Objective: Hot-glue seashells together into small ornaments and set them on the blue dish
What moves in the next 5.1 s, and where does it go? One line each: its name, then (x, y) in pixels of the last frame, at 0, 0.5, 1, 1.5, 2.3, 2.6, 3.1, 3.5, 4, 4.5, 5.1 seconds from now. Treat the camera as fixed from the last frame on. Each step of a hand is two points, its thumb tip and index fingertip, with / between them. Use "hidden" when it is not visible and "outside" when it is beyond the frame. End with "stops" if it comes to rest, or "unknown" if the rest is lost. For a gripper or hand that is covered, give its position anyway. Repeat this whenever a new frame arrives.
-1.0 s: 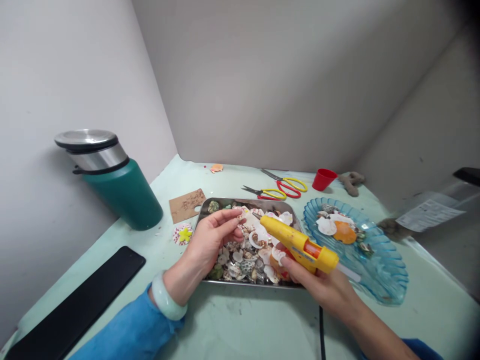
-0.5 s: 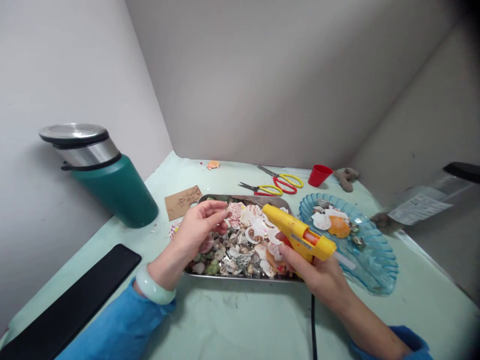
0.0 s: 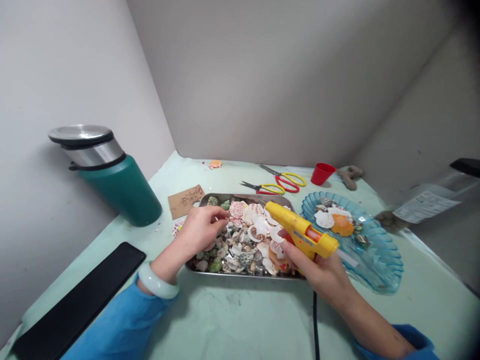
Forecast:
yellow hot glue gun: (301, 231) (303, 230) (298, 228) (300, 228) (294, 239) (293, 241) (284, 239) (283, 240) (281, 244) (288, 240) (289, 242)
small silver metal clip: hidden hidden hidden (239, 224) (246, 215) (248, 213) (247, 217) stops
left hand: (228, 222)/(230, 221) (253, 228)/(256, 234) (228, 224)/(228, 229) (239, 226)/(236, 224) (249, 218)/(243, 220) (251, 218)/(244, 222) (250, 218)/(243, 223) (250, 217)/(244, 223) (249, 218)/(244, 225) stops
right hand: (282, 242)/(278, 239) (284, 241)/(277, 240) (285, 241)/(280, 240) (285, 241)/(279, 239) (281, 250)/(275, 247) (280, 253)/(280, 254) (278, 256)/(285, 257) (274, 257)/(278, 255) (274, 258)/(280, 259) (277, 255)/(282, 263) (278, 257)/(277, 258)

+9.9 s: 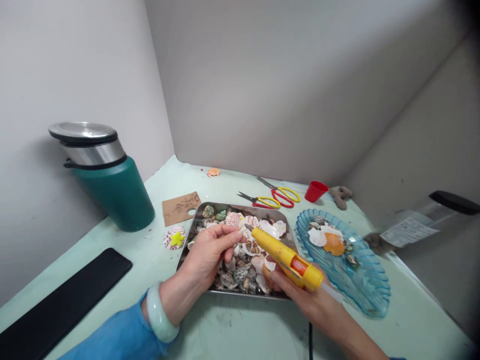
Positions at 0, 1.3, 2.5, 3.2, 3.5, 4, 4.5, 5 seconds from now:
left hand: (245, 232)/(240, 235) (244, 232)/(240, 234) (245, 234)/(240, 237) (238, 237)/(245, 237) (235, 237)/(243, 235) (245, 233)/(241, 236) stops

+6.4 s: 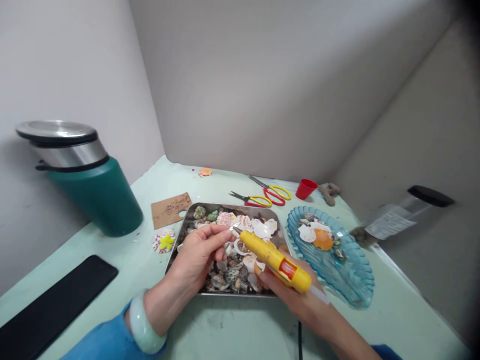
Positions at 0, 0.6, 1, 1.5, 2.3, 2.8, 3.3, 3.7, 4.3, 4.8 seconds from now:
yellow hot glue gun: (276, 261) (267, 259) (271, 252) (246, 255) (250, 259) stops
white and orange shell pair ornament: (316, 237) (316, 237) (316, 237) (316, 237) (313, 235) (311, 250) (311, 253) (319, 260) stops
right hand: (262, 272)/(267, 280) (263, 278)/(265, 272) (266, 270)/(266, 263) (247, 278)/(254, 258) (323, 241)/(318, 227) (324, 256)/(315, 249) (317, 268)/(312, 257) (338, 248)/(338, 241) (324, 237)/(320, 218) (335, 244)/(321, 232)

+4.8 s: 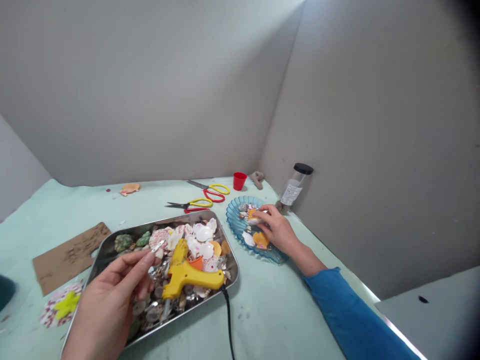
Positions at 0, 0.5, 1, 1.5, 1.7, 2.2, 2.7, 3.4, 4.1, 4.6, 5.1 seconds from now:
yellow hot glue gun: (185, 274) (185, 274) (185, 274) (185, 274) (185, 274) (185, 274) (183, 276) (200, 234) (222, 241) (217, 256) (214, 263)
small silver metal clip: (157, 247) (157, 248) (156, 249) (157, 248) (157, 247) (158, 247) (158, 247) (148, 246) (159, 248) (161, 251) (160, 252)
white scallop shell: (254, 219) (259, 231) stops
orange scallop shell: (251, 213) (251, 213) (255, 215) (262, 218) (255, 216) (256, 216) stops
right hand: (262, 223)/(252, 217) (258, 232)/(253, 230) (260, 214)/(260, 210) (266, 218)/(266, 211) (256, 214)/(256, 209) (259, 211)/(256, 210) (199, 296)/(203, 276) (210, 260)/(210, 257) (210, 264)/(205, 260) (205, 280)/(198, 277) (202, 286)/(196, 282)

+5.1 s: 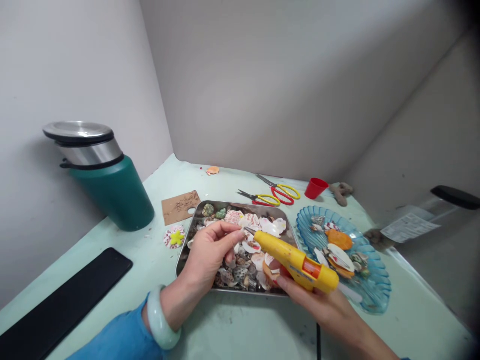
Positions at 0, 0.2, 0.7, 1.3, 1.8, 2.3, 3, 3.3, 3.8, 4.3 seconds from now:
yellow hot glue gun: (297, 263) (298, 259) (297, 263) (296, 263) (294, 263) (292, 264) (288, 267) stops
right hand: (278, 279)/(271, 271) (278, 275)/(271, 266) (278, 277)/(269, 268) (276, 277)/(268, 265) (276, 274)/(266, 265) (277, 273)/(266, 266) (270, 272)/(267, 275) (274, 268)/(272, 272) (275, 269)/(279, 280) (283, 275)/(282, 281)

